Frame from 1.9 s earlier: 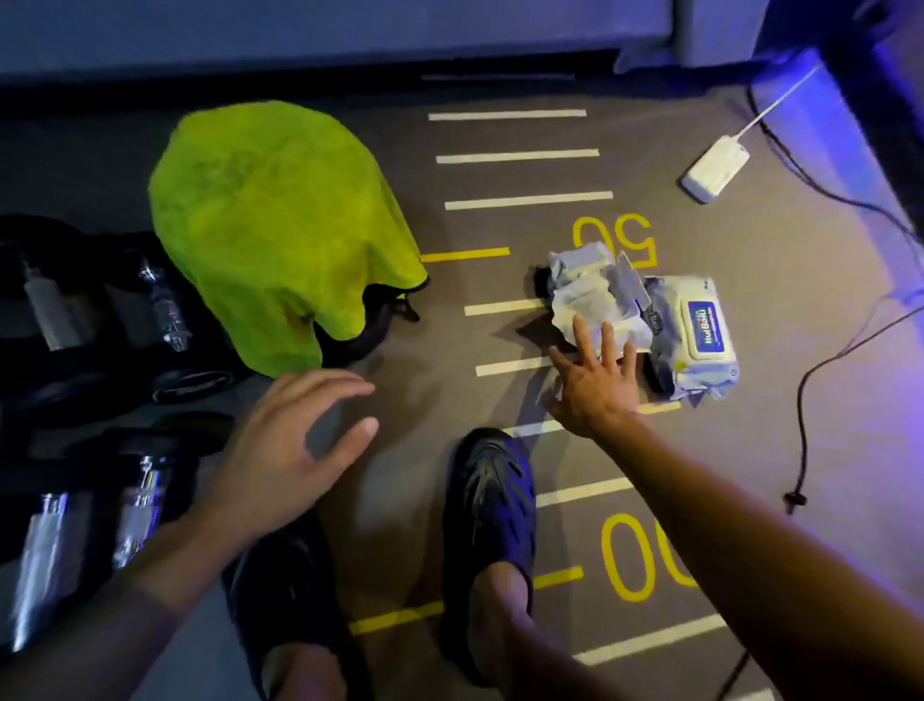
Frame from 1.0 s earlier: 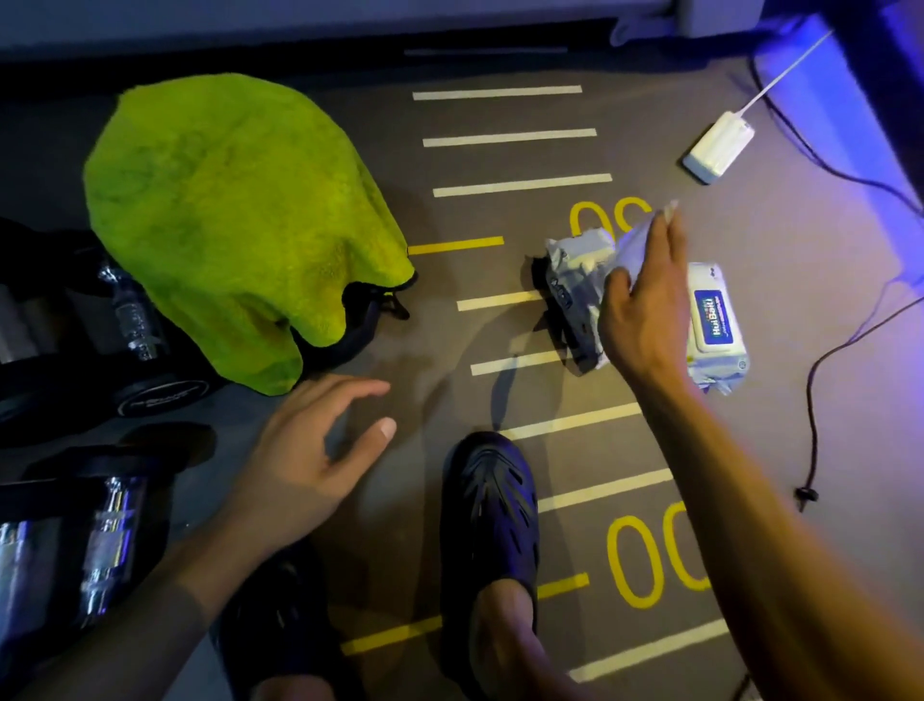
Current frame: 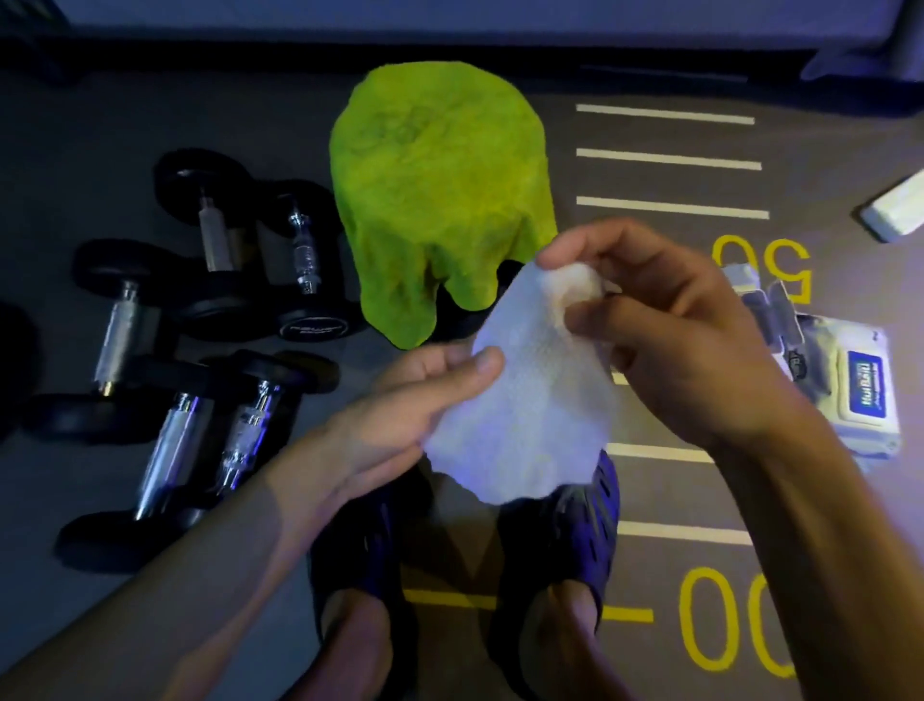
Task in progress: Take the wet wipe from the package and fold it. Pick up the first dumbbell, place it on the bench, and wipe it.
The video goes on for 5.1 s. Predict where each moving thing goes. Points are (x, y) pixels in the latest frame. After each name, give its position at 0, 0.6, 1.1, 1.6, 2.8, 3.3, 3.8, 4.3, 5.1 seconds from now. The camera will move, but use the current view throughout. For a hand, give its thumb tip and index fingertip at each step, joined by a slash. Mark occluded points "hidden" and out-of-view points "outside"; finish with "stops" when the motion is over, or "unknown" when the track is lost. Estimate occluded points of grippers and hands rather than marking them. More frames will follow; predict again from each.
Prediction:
white wet wipe: (527, 390) (387, 363) (385, 358) (392, 375) (419, 368) (415, 361) (364, 336) (291, 353) (336, 379)
left hand: (505, 369)/(532, 376) (363, 323)/(375, 320) (363, 385)/(355, 342) (381, 366)/(372, 364) (383, 346)/(381, 362) (369, 334)/(372, 344) (288, 290)/(292, 299) (212, 410)/(217, 411) (282, 391)/(260, 399)
right hand: (569, 320)/(561, 271) (446, 390)/(455, 288) (430, 361)/(425, 336) (403, 406)/(411, 369) (449, 334)/(431, 352) (450, 290)/(444, 332) (389, 297)/(378, 303) (284, 299)/(328, 335) (338, 339)/(354, 365)

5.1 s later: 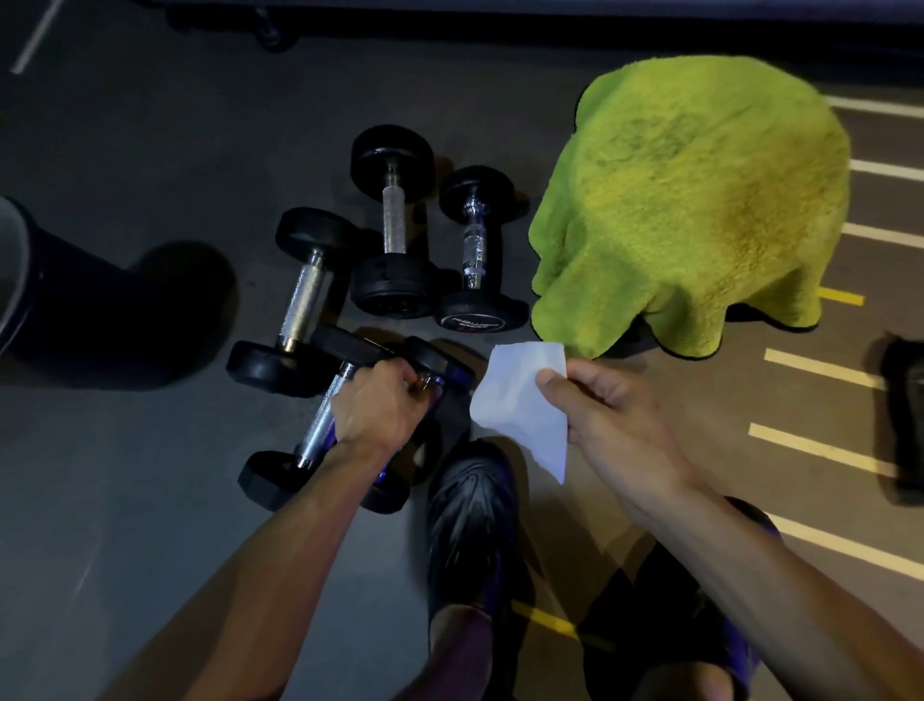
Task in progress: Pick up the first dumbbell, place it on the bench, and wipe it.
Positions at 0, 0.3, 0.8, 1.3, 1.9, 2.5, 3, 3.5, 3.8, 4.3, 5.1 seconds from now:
white wet wipe: (523, 400) (529, 398) (531, 384) (554, 388) outside outside outside outside outside (881, 79) (769, 71)
small black dumbbell with chrome handle: (409, 428) (420, 428) (425, 432) (416, 439) hidden outside outside outside outside outside outside
left hand: (440, 381)/(416, 383) (451, 386)/(422, 388) (464, 398)/(434, 407) (418, 406)/(425, 409) outside outside outside outside outside outside outside
right hand: (539, 364)/(532, 383) (545, 363)/(543, 391) (549, 353)/(541, 382) (584, 352)/(561, 372) outside outside outside outside outside outside/(891, 87) (795, 42)/(748, 21)

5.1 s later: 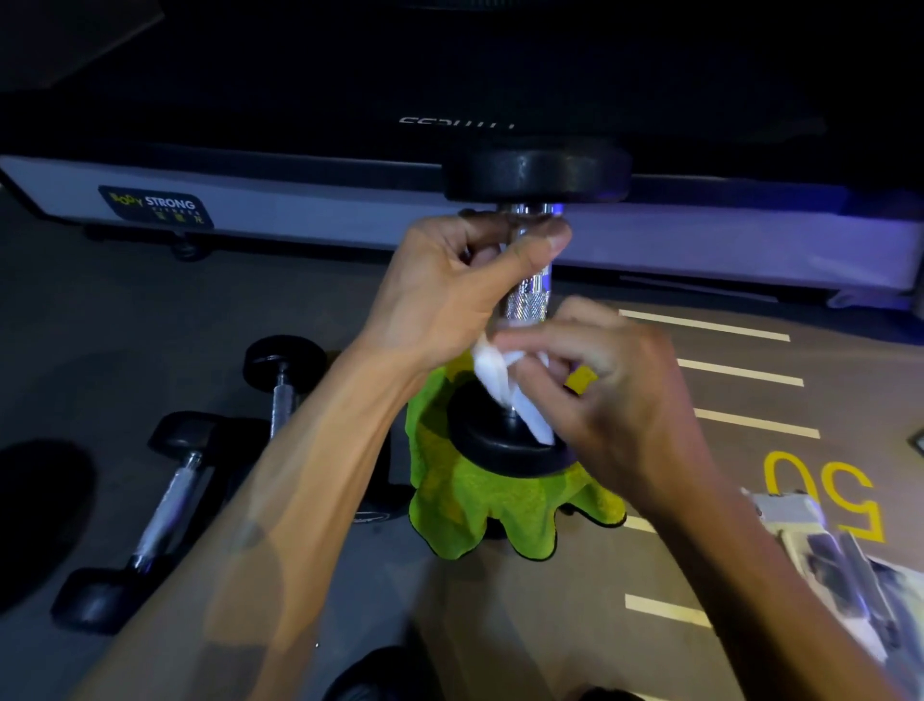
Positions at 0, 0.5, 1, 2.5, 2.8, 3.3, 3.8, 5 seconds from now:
white wet wipe: (510, 380) (513, 378) (508, 381) (525, 301) (535, 296) (522, 309) (533, 353) (517, 416)
small black dumbbell with chrome handle: (527, 306) (525, 308) (521, 312) (522, 313) (522, 321) (513, 319) (503, 319) (499, 319)
left hand: (574, 229)/(574, 229) (555, 250)/(561, 248) (503, 241)/(468, 102) (494, 225)/(509, 139) (503, 231)/(509, 144) (512, 219)/(492, 146) (497, 213)/(477, 140) (491, 215)/(474, 138)
right hand: (522, 363)/(489, 353) (528, 369)/(500, 341) (529, 388)/(500, 363) (552, 316)/(530, 287) (557, 302)/(541, 273) (522, 311)/(527, 273) (521, 370)/(534, 350) (514, 432)/(511, 441)

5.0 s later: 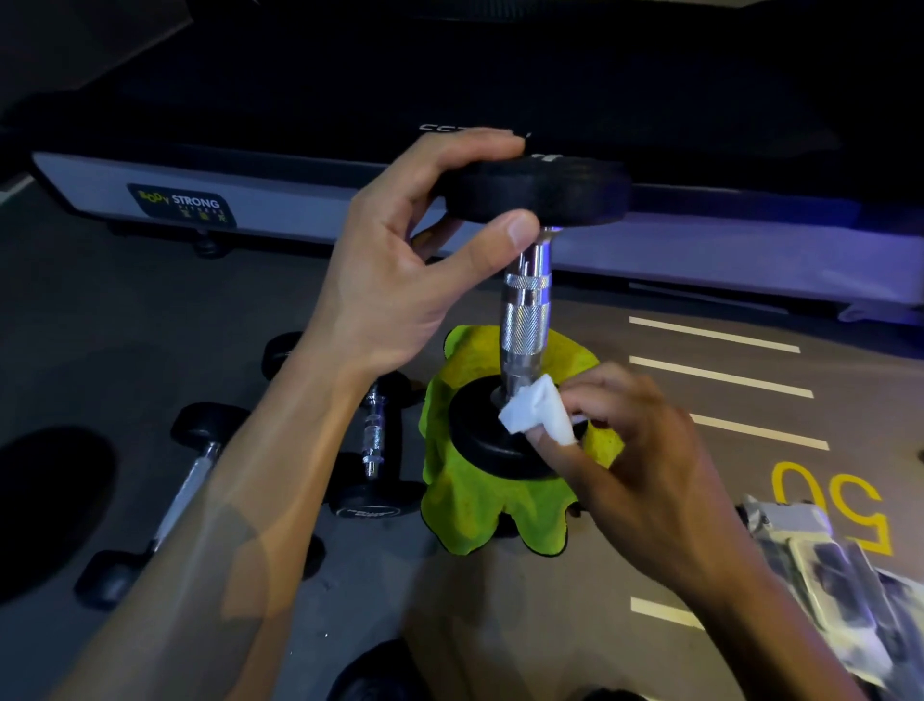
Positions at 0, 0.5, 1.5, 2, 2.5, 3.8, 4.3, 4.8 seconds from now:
white wet wipe: (537, 411) (547, 406) (494, 370) (523, 359) (518, 324) (513, 281) (496, 271) (507, 383)
small black dumbbell with chrome handle: (525, 317) (527, 325) (503, 312) (531, 299) (526, 308) (514, 313) (509, 311) (499, 299)
left hand: (522, 219)/(508, 147) (521, 236)/(514, 165) (506, 223)/(481, 153) (506, 222)/(542, 150) (472, 219)/(534, 163) (464, 211)/(504, 162) (461, 210)/(500, 165) (428, 204)/(476, 156)
right hand: (534, 426)/(531, 434) (560, 420)/(557, 444) (487, 363)/(538, 357) (516, 360)/(560, 357) (522, 318)/(557, 330) (505, 272)/(540, 287) (494, 261)/(530, 280) (496, 374)/(525, 377)

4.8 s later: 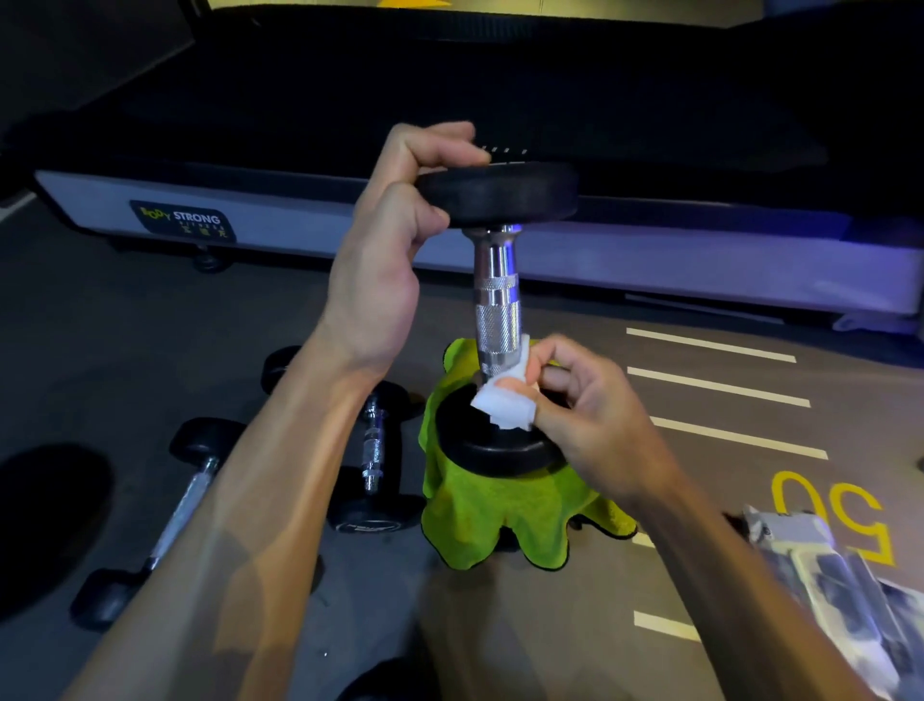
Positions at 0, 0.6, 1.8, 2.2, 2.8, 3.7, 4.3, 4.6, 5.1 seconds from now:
white wet wipe: (507, 396) (500, 417) (536, 319) (525, 412) (520, 360) (515, 405) (534, 407) (539, 394) (545, 322)
small black dumbbell with chrome handle: (498, 314) (508, 338) (536, 333) (537, 329) (527, 323) (501, 331) (540, 340) (544, 321) (543, 316)
left hand: (428, 222)/(474, 176) (564, 237)/(512, 177) (531, 212)/(542, 180) (535, 212)/(544, 176) (513, 211)/(523, 180) (490, 219)/(476, 180) (582, 264)/(526, 177) (532, 231)/(524, 170) (528, 218)/(537, 169)
right hand: (496, 387)/(525, 390) (498, 416)/(544, 405) (535, 300)/(564, 321) (523, 395)/(551, 419) (519, 348)/(549, 371) (512, 407)/(490, 381) (532, 395)/(516, 362) (526, 392)/(535, 370) (535, 299)/(549, 288)

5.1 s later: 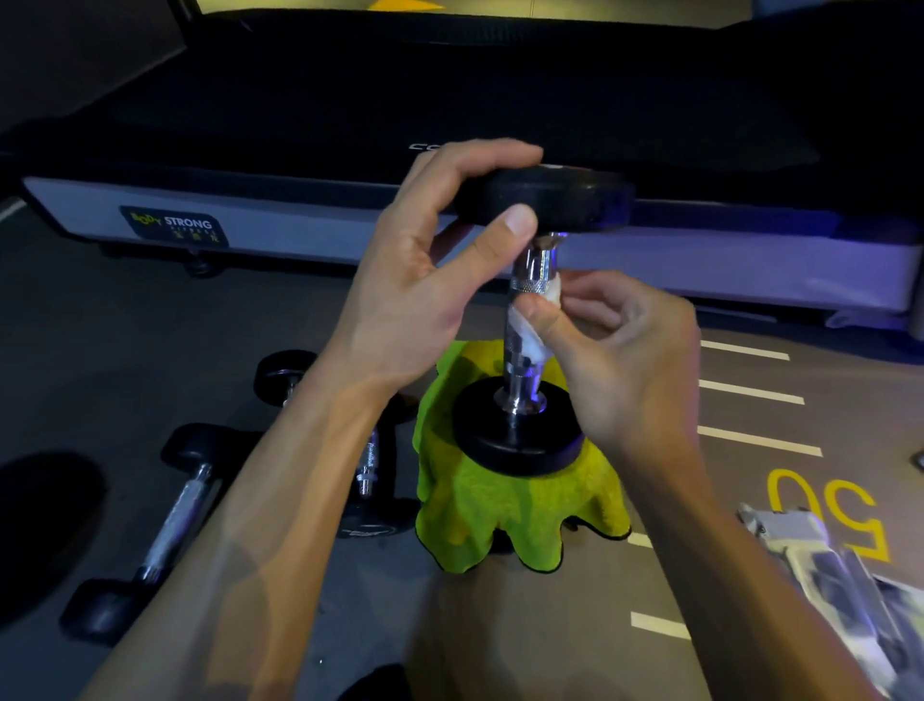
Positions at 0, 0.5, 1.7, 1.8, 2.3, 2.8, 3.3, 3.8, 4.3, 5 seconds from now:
white wet wipe: (533, 324) (544, 405) (544, 344) (557, 302) (542, 310) (538, 405) (517, 408) (509, 393) (510, 374) (523, 391)
small black dumbbell with chrome handle: (530, 318) (527, 315) (526, 317) (527, 319) (523, 321) (518, 327) (499, 326) (489, 319) (484, 319) (491, 330)
left hand: (513, 220)/(521, 170) (514, 222)/(522, 171) (515, 223)/(522, 170) (517, 226)/(525, 174) (516, 226)/(526, 174) (526, 226)/(518, 174) (535, 223)/(476, 169) (499, 207)/(450, 166) (488, 206)/(440, 169) (509, 223)/(460, 174)
right hand: (522, 300)/(537, 289) (516, 401)/(555, 412) (522, 309)/(564, 359) (535, 247)/(574, 304) (516, 277)/(569, 321) (510, 395)/(555, 409) (508, 411)/(525, 402) (506, 379)/(534, 398) (507, 345)/(526, 364) (525, 348)/(541, 373)

